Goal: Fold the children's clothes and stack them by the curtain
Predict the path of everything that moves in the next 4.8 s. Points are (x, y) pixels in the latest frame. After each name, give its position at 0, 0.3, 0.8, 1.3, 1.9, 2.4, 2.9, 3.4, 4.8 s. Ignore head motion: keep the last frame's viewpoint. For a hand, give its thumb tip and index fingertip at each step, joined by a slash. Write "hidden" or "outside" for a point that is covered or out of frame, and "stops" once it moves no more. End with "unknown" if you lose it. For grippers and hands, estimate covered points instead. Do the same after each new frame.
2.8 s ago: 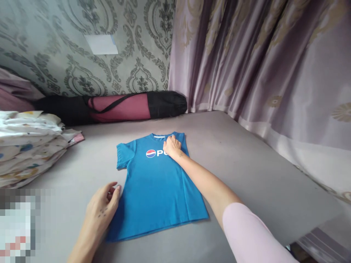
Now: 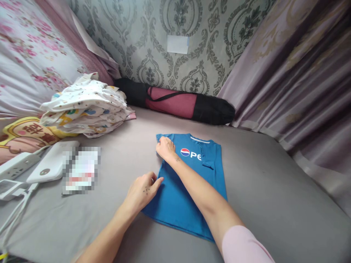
blue children's T-shirt: (186, 181) (187, 181) (190, 184) (203, 186) stops
left hand: (162, 177)/(157, 184) (162, 177)/(157, 185) (169, 183)/(164, 186) (177, 197)/(178, 191) (190, 203)/(189, 196) (181, 202)/(186, 194) (184, 216)/(188, 191) (184, 212)/(190, 193) (166, 171)/(163, 172)
right hand: (161, 144)/(159, 143) (155, 142)/(160, 138) (174, 136)/(172, 138) (197, 146)/(196, 142) (200, 147)/(201, 141) (203, 146)/(199, 139) (186, 135)/(184, 135) (188, 137)/(182, 135) (171, 182)/(169, 164)

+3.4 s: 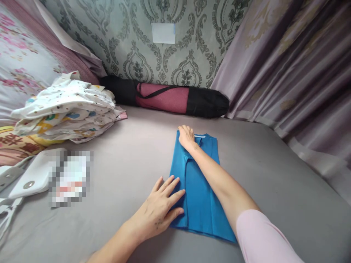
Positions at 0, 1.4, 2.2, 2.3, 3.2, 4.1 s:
left hand: (181, 211)/(186, 191) (159, 172)/(158, 173) (157, 170)/(155, 172) (158, 171)/(156, 172) (192, 198)/(180, 202) (186, 199)/(180, 205)
right hand: (182, 133)/(177, 131) (167, 182)/(164, 163) (165, 228)/(160, 194) (165, 224)/(162, 192) (208, 207)/(212, 208) (216, 214)/(209, 207)

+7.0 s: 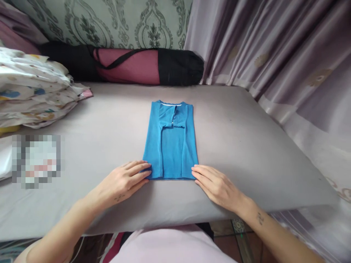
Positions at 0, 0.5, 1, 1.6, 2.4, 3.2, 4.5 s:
blue children's T-shirt: (172, 140) (173, 136) (172, 128) stops
left hand: (145, 180)/(152, 175) (145, 166)/(153, 164) (155, 126)/(157, 127) (154, 133)/(156, 125) (172, 143)/(172, 131) (171, 146)/(161, 130) (141, 124)/(144, 120)
right hand: (199, 182)/(191, 175) (201, 169)/(193, 168) (196, 131)/(191, 133) (193, 137)/(191, 125) (174, 150)/(172, 136) (176, 149)/(185, 134) (155, 146)/(149, 134)

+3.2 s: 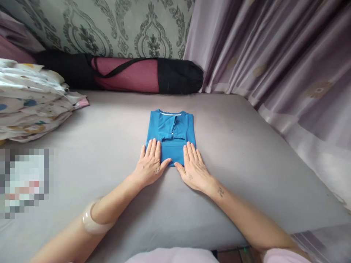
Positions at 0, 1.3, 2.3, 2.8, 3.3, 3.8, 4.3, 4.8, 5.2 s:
blue children's T-shirt: (172, 139) (172, 139) (172, 139) (172, 139) (172, 140) (171, 138) (172, 141) (172, 165) (171, 148)
left hand: (170, 159)/(160, 142) (139, 137)/(142, 132) (165, 154)/(164, 142) (162, 169)/(163, 150) (159, 162)/(164, 161) (161, 161)/(165, 152) (141, 160)/(157, 152) (135, 189)/(153, 180) (148, 144)/(145, 149)
right hand: (176, 163)/(185, 146) (153, 161)/(147, 148) (177, 156)/(176, 142) (192, 156)/(187, 155) (190, 168)/(185, 157) (194, 159)/(183, 148) (200, 161)/(186, 150) (213, 190)/(191, 182) (199, 142)/(197, 145)

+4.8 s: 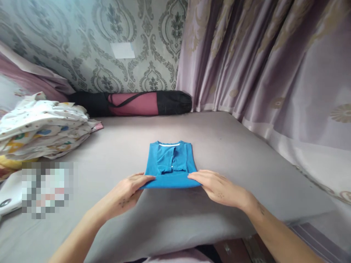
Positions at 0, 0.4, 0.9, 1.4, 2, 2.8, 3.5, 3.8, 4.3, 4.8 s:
blue children's T-shirt: (171, 167) (170, 154) (171, 153) (171, 154) (170, 153) stops
left hand: (143, 185)/(156, 178) (152, 151)/(149, 156) (154, 144)/(155, 147) (155, 145)/(152, 148) (155, 145)/(152, 141) (163, 152)/(158, 144) (154, 154)/(154, 148) unknown
right hand: (205, 183)/(187, 178) (191, 147)/(190, 150) (188, 140)/(187, 143) (187, 142)/(189, 145) (186, 141)/(185, 140) (175, 151)/(176, 143) (177, 152)/(178, 144) (174, 150)/(176, 142) (164, 153)/(165, 145) (157, 153)/(159, 145)

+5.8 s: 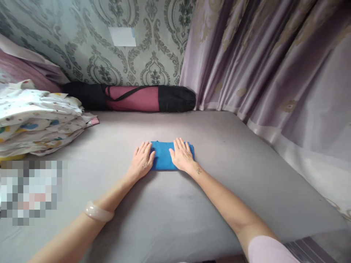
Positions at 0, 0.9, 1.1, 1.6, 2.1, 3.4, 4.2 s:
blue children's T-shirt: (167, 156) (171, 156) (172, 156) (176, 153) (178, 132) (168, 155) (168, 155)
left hand: (154, 153)/(153, 145) (161, 144)/(156, 143) (162, 146)/(156, 144) (165, 142)/(164, 134) (155, 133)/(158, 126) (149, 163)/(151, 165) (147, 162)/(150, 165)
right hand: (169, 150)/(173, 141) (187, 145)/(187, 143) (187, 146)/(186, 143) (189, 150)/(186, 137) (196, 139)/(191, 137) unknown

